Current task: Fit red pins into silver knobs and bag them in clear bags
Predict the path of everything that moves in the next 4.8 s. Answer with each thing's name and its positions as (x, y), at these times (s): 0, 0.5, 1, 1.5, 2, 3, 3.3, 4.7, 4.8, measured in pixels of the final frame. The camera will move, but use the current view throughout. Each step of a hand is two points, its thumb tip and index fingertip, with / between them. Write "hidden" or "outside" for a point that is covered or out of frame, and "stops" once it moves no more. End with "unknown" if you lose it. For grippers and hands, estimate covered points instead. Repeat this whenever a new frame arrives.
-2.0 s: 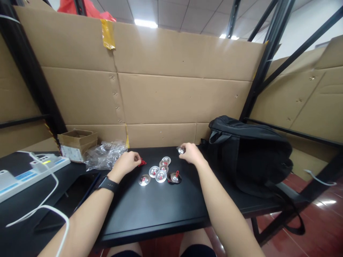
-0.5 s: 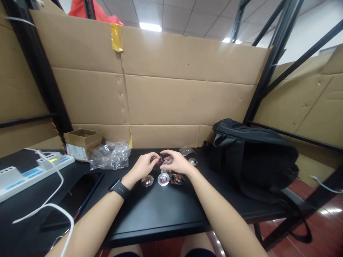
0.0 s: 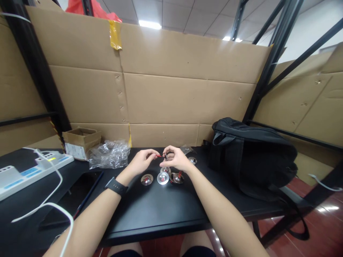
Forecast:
silver knob: (165, 158) (191, 158) (192, 161) (193, 161) (193, 161) hidden hidden hidden hidden
silver knob: (147, 179) (147, 179) (148, 176) (161, 165) (158, 156) (192, 160) (191, 161) hidden hidden
silver knob: (163, 178) (163, 178) (163, 178) (163, 178) (163, 178) (164, 178) (164, 176) (191, 155) (192, 159)
red pin: (159, 156) (147, 165) hidden hidden hidden hidden hidden hidden hidden
red pin: (146, 179) (146, 179) (148, 174) (154, 164) (161, 154) hidden hidden hidden hidden
red pin: (163, 178) (163, 178) (163, 178) (163, 178) (163, 178) (164, 177) (164, 177) (141, 160) hidden
left hand: (156, 154)/(159, 156) (145, 170)/(151, 168) (147, 173)/(148, 176) (158, 165)/(160, 166) (158, 156)/(157, 154) (163, 179)/(165, 177) (162, 177)/(162, 180) (142, 158)/(143, 158) (147, 160)/(149, 159)
right hand: (162, 165)/(164, 155) (189, 163)/(191, 154) (187, 160)/(186, 152) (159, 172)/(157, 164) (159, 162)/(158, 153) (191, 163)/(194, 161) (192, 165)/(191, 158) (189, 160)/(190, 152) (191, 163)/(190, 155)

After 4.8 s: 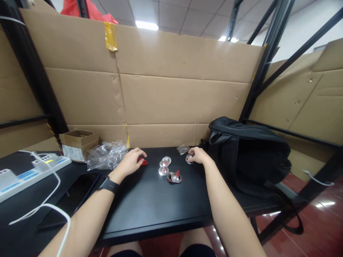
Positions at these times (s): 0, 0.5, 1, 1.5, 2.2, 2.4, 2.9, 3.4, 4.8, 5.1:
silver knob: (163, 171) (161, 169) (161, 168) (160, 153) (189, 155) (189, 159) (190, 160) (189, 160) (190, 159) hidden
silver knob: (164, 163) (164, 163) (164, 163) (164, 163) (164, 163) (164, 163) (164, 164) (165, 167) (159, 156) (178, 149)
red pin: (163, 171) (163, 168) (162, 166) (164, 154) (140, 159) hidden hidden hidden hidden hidden
red pin: hidden hidden hidden hidden (164, 162) (164, 162) (165, 164) (166, 166) (159, 157) (144, 155)
left hand: (145, 160)/(147, 159) (162, 164)/(162, 166) (161, 162)/(162, 164) (159, 157)/(159, 156) (141, 158)/(140, 159) (146, 158)/(144, 155) (161, 170)/(166, 163) (163, 171)/(168, 165) (158, 158)/(156, 157) (145, 155)/(146, 155)
right hand: (188, 162)/(188, 154) (177, 160)/(176, 153) (159, 175)/(161, 168) (161, 160)/(160, 147) (188, 160)/(188, 153) (190, 163)/(189, 155) (188, 161)/(185, 154) (188, 156)/(187, 155) (158, 166)/(156, 155) (177, 155)/(177, 148)

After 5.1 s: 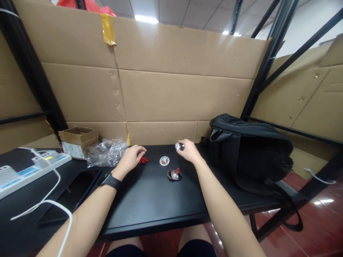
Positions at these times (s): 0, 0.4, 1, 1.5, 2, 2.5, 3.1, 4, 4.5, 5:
silver knob: (178, 146) (189, 156) (189, 157) (189, 157) (189, 157) hidden hidden hidden hidden hidden
silver knob: (165, 161) (165, 161) (163, 164) (159, 163) (158, 156) (187, 152) (190, 157) stops
silver knob: (176, 175) (176, 175) (176, 175) (176, 175) (176, 175) (176, 175) (177, 176) (163, 157) (160, 156) (162, 155)
red pin: (165, 162) (165, 162) (161, 164) (160, 160) (159, 156) (142, 158) hidden hidden hidden hidden
red pin: (177, 171) (177, 171) (177, 171) (177, 171) (177, 171) (177, 171) hidden hidden (161, 154) (161, 155)
left hand: (145, 152)/(146, 152) (154, 158)/(157, 157) (161, 165)/(160, 167) (160, 166)/(162, 165) (159, 157)/(160, 159) (142, 155)/(143, 156) (174, 175)/(181, 173) (162, 162)/(167, 155) (159, 157)/(160, 150) (160, 156)/(162, 154)
right hand: (177, 152)/(177, 145) (188, 159)/(190, 153) (180, 153)/(180, 148) (159, 173)/(156, 159) (158, 164)/(157, 153) (184, 154)/(185, 148) (189, 155)/(188, 153) (168, 162)/(166, 156) (163, 159)/(162, 160) (160, 163)/(160, 150)

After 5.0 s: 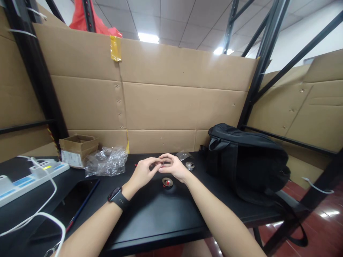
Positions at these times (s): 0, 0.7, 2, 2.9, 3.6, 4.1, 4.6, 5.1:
silver knob: (162, 163) (183, 156) (189, 166) hidden hidden hidden hidden hidden
silver knob: (168, 182) (168, 182) (161, 166) (190, 159) hidden hidden hidden hidden
small clear bag: (183, 155) (183, 155) (183, 155) (183, 155) (183, 155) (172, 151) (129, 158) hidden
red pin: (161, 163) (142, 163) hidden hidden hidden hidden hidden hidden
red pin: (167, 183) (167, 183) (160, 166) (147, 165) hidden hidden hidden hidden
left hand: (160, 165)/(163, 163) (143, 163)/(144, 163) (159, 166)/(160, 165) (142, 165)/(147, 165) (150, 165)/(150, 169) (155, 165)/(158, 157) (123, 153)/(122, 146) (134, 158)/(136, 152)
right hand: (160, 172)/(160, 159) (182, 163)/(180, 155) (160, 175)/(158, 165) (188, 165)/(188, 158) (186, 163)/(187, 162) (177, 155)/(174, 153) (168, 162)/(166, 159) (190, 172)/(187, 161)

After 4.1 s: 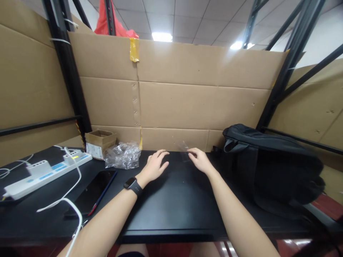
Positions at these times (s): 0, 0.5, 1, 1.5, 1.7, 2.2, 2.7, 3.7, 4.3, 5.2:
small clear bag: (184, 150) (143, 153) hidden hidden hidden hidden hidden hidden hidden hidden
left hand: (168, 162)/(170, 155) (138, 149)/(137, 142) (147, 154)/(149, 149) (155, 158)/(157, 154) (155, 158)/(157, 154) (155, 158)/(157, 154) (155, 157)/(157, 154) (155, 158)/(157, 155) (156, 159)/(158, 156) (157, 159)/(159, 158)
right hand: (189, 154)/(186, 152) (180, 161)/(177, 158) (202, 173)/(198, 162) (200, 170)/(200, 160) (199, 170)/(199, 159) (200, 168)/(200, 159) (200, 168)/(200, 158) (201, 168)/(200, 157) (195, 169)/(193, 164) (198, 170)/(196, 166)

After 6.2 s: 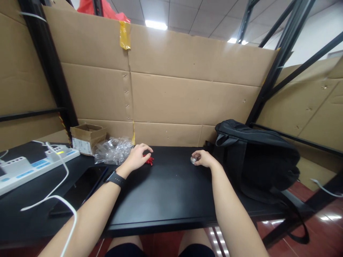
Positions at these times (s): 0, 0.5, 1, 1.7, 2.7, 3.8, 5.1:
silver knob: hidden hidden hidden hidden hidden (191, 154) (164, 154)
red pin: hidden hidden hidden hidden hidden (158, 162) (162, 153)
left hand: (150, 154)/(152, 153) (142, 158)/(148, 152) (148, 160)/(153, 156) (152, 167)/(144, 155) (149, 164)/(146, 152) (158, 161)/(159, 164) (164, 154)/(164, 155)
right hand: (195, 165)/(192, 157) (194, 163)/(192, 157) (192, 161)/(192, 156) (167, 170)/(172, 156) (177, 161)/(176, 154) (192, 159)/(190, 151) (163, 162)/(164, 151)

